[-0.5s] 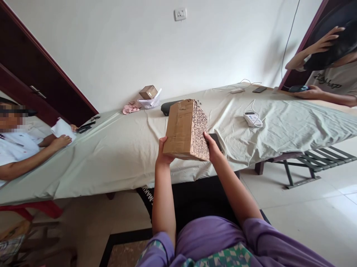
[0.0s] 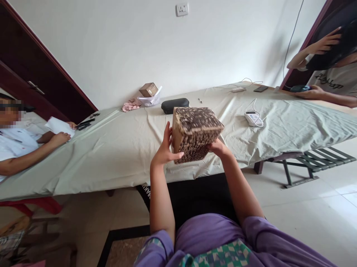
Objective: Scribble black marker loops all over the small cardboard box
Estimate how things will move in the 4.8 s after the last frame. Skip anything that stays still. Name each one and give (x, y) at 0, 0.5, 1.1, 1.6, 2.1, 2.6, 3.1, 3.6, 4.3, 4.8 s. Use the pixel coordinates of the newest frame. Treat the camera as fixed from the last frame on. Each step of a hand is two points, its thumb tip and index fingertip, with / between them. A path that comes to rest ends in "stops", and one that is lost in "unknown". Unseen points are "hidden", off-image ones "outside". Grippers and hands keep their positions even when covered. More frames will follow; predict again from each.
small cardboard box with black scribbles: (195, 133) (190, 136) (184, 138) (176, 134) (178, 135) (179, 136) (179, 136) (179, 135) (182, 130) (181, 131)
black marker pen: hidden hidden hidden hidden hidden (200, 132) (204, 141) (204, 141) (186, 145) (188, 144)
left hand: (184, 151)/(168, 122) (176, 151)/(171, 124) (172, 144)/(166, 124) (172, 140)/(167, 134) (172, 142)/(168, 133) (173, 142)/(168, 133) (173, 142)/(169, 133) (173, 142)/(170, 133) (180, 148)/(173, 135) (179, 150)/(172, 135)

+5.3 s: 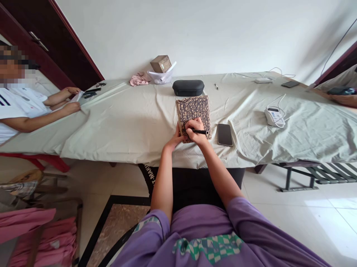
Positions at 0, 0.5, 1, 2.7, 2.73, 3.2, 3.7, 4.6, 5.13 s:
small cardboard box with black scribbles: (194, 116) (191, 116) (183, 113) (185, 114) (185, 114) (182, 113) (186, 115) (188, 115) (189, 115)
black marker pen: (199, 131) (245, 123) (225, 128) (215, 130) (216, 129) (230, 129) (230, 132) (214, 135) (214, 135)
black marker cap: hidden hidden (205, 129) (210, 121) (211, 121) (218, 120) (220, 126) (203, 123) hidden
left hand: (188, 137)/(184, 120) (184, 129)/(182, 120) (175, 125)/(179, 122) (178, 125)/(179, 122) (178, 125)/(179, 122) (176, 127)/(179, 122) (179, 128)/(179, 121) unknown
right hand: (185, 128)/(188, 131) (242, 118)/(229, 118) (215, 133)/(212, 129) (208, 124)/(207, 126) (210, 123)/(208, 125) (221, 117)/(214, 123) (222, 116)/(215, 128) (211, 128)/(211, 122) (219, 135)/(227, 134)

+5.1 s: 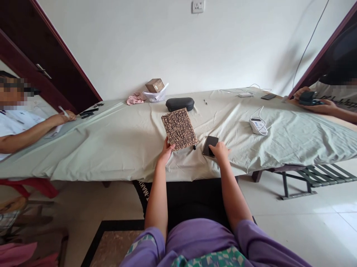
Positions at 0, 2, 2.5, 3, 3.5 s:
black smartphone with light edges: (210, 146) (173, 160) (173, 159) (187, 149) (207, 150)
right hand: (210, 145)/(217, 144) (178, 152)/(163, 153) (178, 150)/(165, 152) (197, 140)/(193, 147) (211, 144)/(209, 147)

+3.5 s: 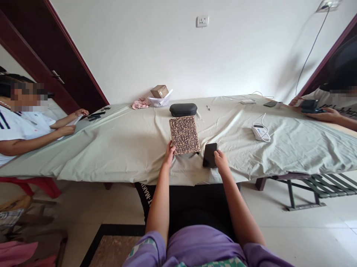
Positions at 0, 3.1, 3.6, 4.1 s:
small cardboard box with black scribbles: (185, 135) (189, 131) (177, 135) (195, 139)
black smartphone with light edges: (210, 155) (216, 161) stops
right hand: (213, 149)/(212, 152) (192, 137)/(206, 119) (201, 131)/(202, 114) (209, 134)/(204, 121)

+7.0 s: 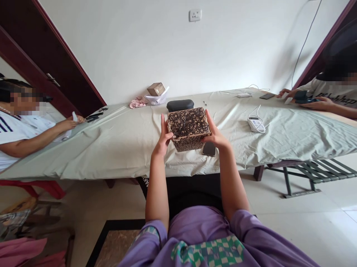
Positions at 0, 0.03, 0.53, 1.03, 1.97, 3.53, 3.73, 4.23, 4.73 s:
small cardboard box with black scribbles: (189, 129) (189, 129) (186, 133) (181, 135) (176, 136) (187, 133) (187, 134) (186, 134) (183, 134)
black marker pen: hidden hidden hidden hidden (195, 139) (201, 123) (202, 124) (204, 133) (201, 142)
black marker cap: hidden hidden hidden hidden (194, 135) (200, 115) (202, 117) (201, 128) hidden
left hand: (176, 134)/(166, 112) (174, 133)/(165, 112) (182, 142)/(171, 119) (175, 137)/(163, 121) (169, 132)/(166, 127) (182, 134)/(172, 123) (178, 136)/(171, 125) (177, 136)/(172, 126) (174, 136)/(167, 127)

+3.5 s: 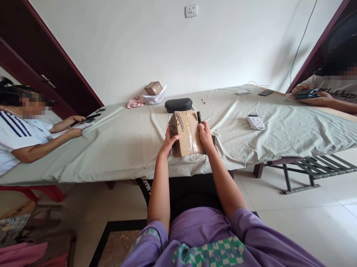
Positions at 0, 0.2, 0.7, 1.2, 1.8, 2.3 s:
black marker pen: (200, 122) (201, 124) (203, 132) (200, 142) (204, 128) (190, 133)
black marker cap: (199, 115) (200, 117) (200, 128) hidden hidden hidden
left hand: (180, 135)/(170, 124) (177, 136)/(170, 126) (175, 137)/(170, 126) (173, 137)/(166, 128) (177, 136)/(168, 127) (180, 138)/(170, 127)
right hand: (200, 124)/(199, 125) (200, 123)/(199, 125) (200, 131)/(201, 132) (197, 139)/(198, 130) (194, 118)/(189, 122) (180, 130)/(179, 129)

